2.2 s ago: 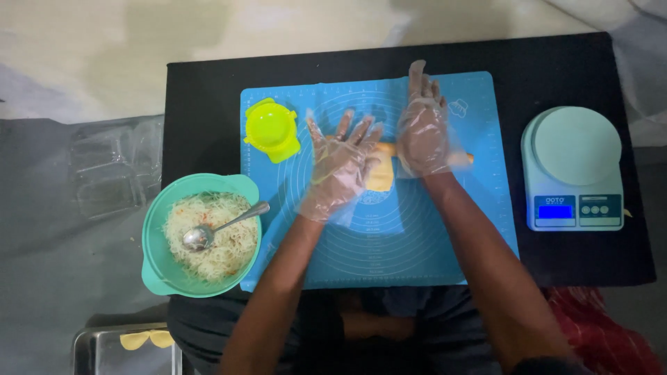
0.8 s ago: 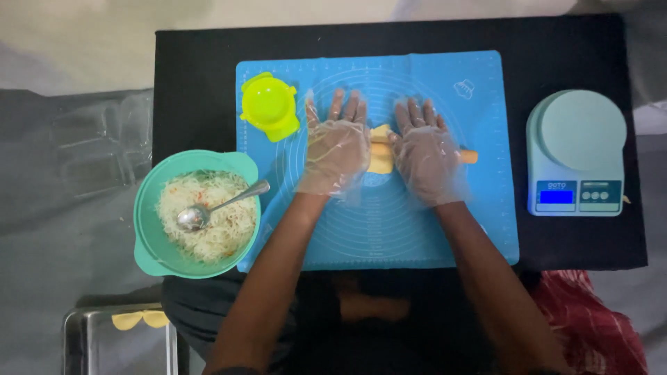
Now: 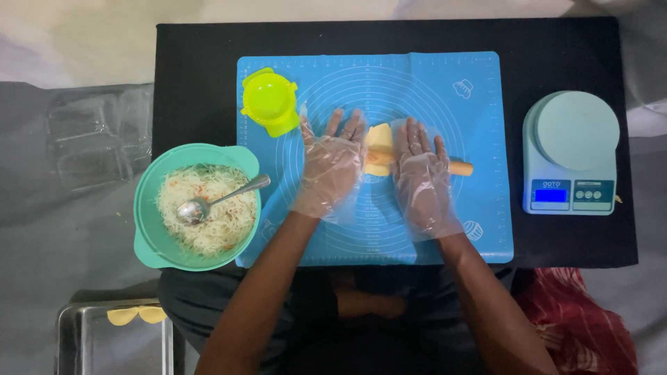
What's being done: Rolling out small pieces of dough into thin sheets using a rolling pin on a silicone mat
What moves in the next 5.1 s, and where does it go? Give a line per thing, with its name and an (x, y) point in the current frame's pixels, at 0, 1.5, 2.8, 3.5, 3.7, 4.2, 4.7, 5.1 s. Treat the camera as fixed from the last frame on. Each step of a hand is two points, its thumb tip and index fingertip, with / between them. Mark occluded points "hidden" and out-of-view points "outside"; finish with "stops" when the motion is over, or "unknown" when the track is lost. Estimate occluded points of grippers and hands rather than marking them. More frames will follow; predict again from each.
wooden rolling pin: (390, 159) (385, 178) (385, 189) (389, 225) stops
left hand: (368, 147)/(367, 120) (348, 179)/(363, 151) (345, 192)/(366, 164) (346, 208)/(363, 174) (342, 173)/(356, 140) (353, 76)/(351, 53) (346, 60)/(346, 40) (361, 61)/(358, 48)
right hand: (391, 163)/(402, 125) (401, 186)/(389, 158) (396, 211)/(386, 178) (420, 147)/(413, 161) (463, 87)/(456, 80) (474, 67)/(475, 67) (485, 50)/(476, 61) (418, 114)/(416, 116)

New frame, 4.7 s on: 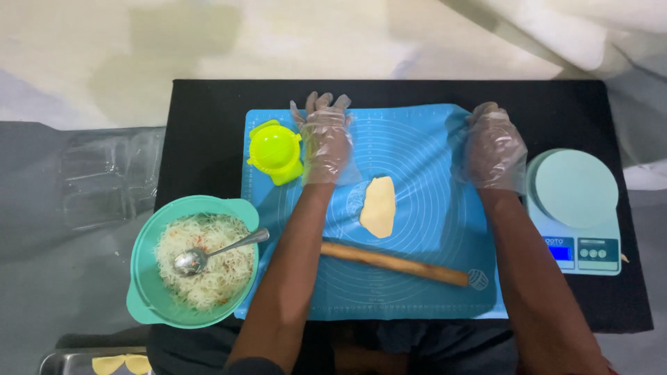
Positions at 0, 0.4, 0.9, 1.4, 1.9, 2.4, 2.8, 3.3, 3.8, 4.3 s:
wooden rolling pin: (386, 261) (386, 261) (386, 261) (386, 261) (386, 261) (386, 261) (386, 261) (386, 261) (393, 280) (396, 227)
piece of yellow dough: (378, 206) (378, 206) (378, 206) (378, 212) (384, 216) (402, 245) (392, 231) (395, 224) stops
left hand: (347, 119)/(348, 101) (362, 121)/(358, 109) (380, 242)/(368, 229) (376, 258)/(367, 240) (394, 260)/(374, 222) (393, 253)/(386, 250) (386, 236)/(378, 224) (374, 259)/(368, 247) (355, 245)/(351, 236) (375, 191)/(376, 179)
right hand: (479, 114)/(472, 122) (416, 173)/(414, 173) (389, 194)/(396, 184) (384, 192)/(382, 184) (394, 207)/(397, 204) (417, 246)/(416, 228) (406, 237)/(405, 228) (407, 260)/(421, 241) (399, 272)/(399, 258) (405, 216)/(411, 194)

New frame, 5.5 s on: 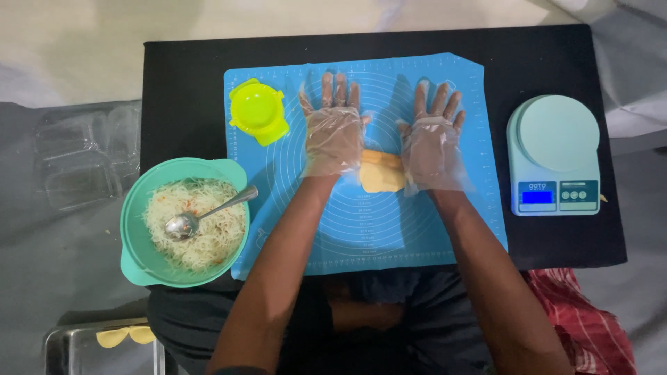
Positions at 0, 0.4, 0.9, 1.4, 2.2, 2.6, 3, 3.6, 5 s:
wooden rolling pin: (388, 159) (397, 150) (400, 156) (398, 174) (387, 189) (383, 195) (380, 201) (379, 207) (413, 201)
left hand: (369, 118)/(354, 84) (371, 101)/(356, 72) (372, 113)/(357, 80) (369, 142)/(359, 111) (363, 166)/(357, 134) (358, 177)/(353, 145) (356, 184)/(352, 153) (355, 190)/(351, 161) (379, 154)/(376, 127)
right hand: (400, 121)/(424, 84) (412, 101)/(432, 72) (414, 172)/(415, 158) (399, 153)/(415, 128) (401, 176)/(410, 144) (395, 186)/(411, 155) (393, 195)/(408, 163) (390, 200)/(402, 167) (411, 221)/(415, 207)

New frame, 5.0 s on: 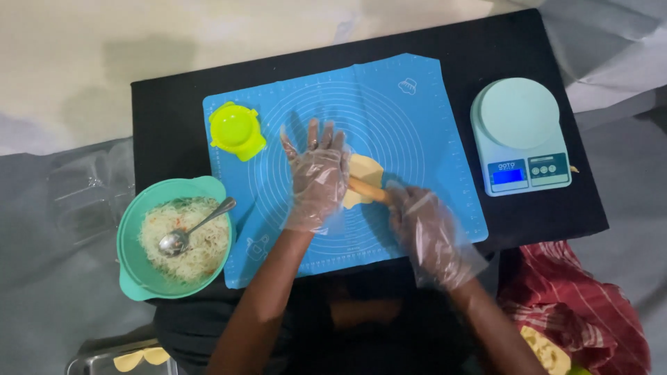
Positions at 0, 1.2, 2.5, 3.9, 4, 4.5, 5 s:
wooden rolling pin: (371, 192) (372, 163) (369, 156) (361, 189) (360, 190) (361, 196) (361, 202)
left hand: (348, 156)/(344, 131) (353, 121)/(336, 87) (352, 125)/(339, 95) (336, 185)/(329, 160) (336, 187)/(328, 162) (339, 195)/(330, 171) (338, 203)/(331, 177)
right hand: (387, 215)/(390, 201) (397, 138)/(399, 104) (381, 166)/(384, 154) (366, 193)/(373, 154) (366, 195)/(373, 156) (366, 205)/(371, 169) (370, 211)/(371, 180)

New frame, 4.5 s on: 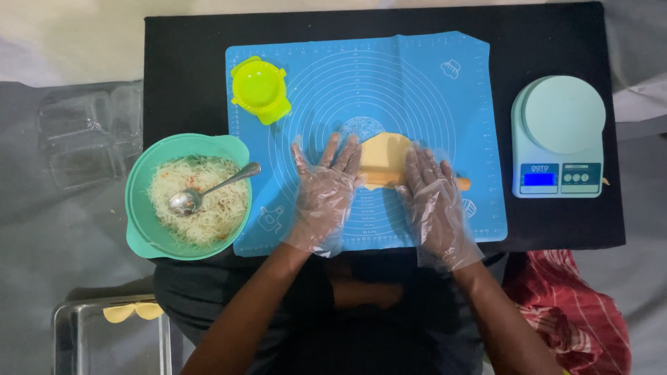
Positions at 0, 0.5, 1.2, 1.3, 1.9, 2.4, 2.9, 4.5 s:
wooden rolling pin: (390, 178) (389, 184) (389, 201) (390, 202) (393, 207) (395, 218) (407, 219) (381, 212)
left hand: (366, 174)/(358, 147) (365, 183)/(361, 154) (358, 207)/(358, 172) (362, 198)/(359, 163) (419, 154)/(430, 118) (435, 161)/(444, 120) (466, 165)/(468, 126) (376, 253)/(387, 258)
right hand: (395, 188)/(406, 151) (398, 195)/(405, 163) (408, 212)/(412, 190) (411, 218)/(414, 198) (392, 271)/(374, 240) (386, 274)/(374, 244) (391, 267)/(406, 236) (375, 143)/(382, 106)

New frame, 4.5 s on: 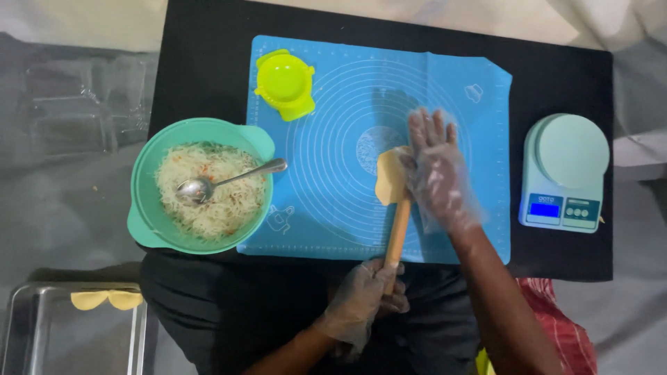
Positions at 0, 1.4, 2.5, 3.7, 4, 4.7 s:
wooden rolling pin: (400, 223) (358, 215) (383, 218) (397, 219) (416, 188) (417, 163)
left hand: (390, 265)/(400, 270) (350, 245)/(361, 260) (386, 260)/(383, 278) (368, 256)/(360, 272) (376, 183)/(368, 169) (390, 127)/(379, 93)
right hand: (402, 154)/(414, 117) (325, 139)/(344, 92) (385, 135)/(408, 94) (409, 192)/(403, 177) (438, 173)/(441, 187) (433, 128)/(448, 91)

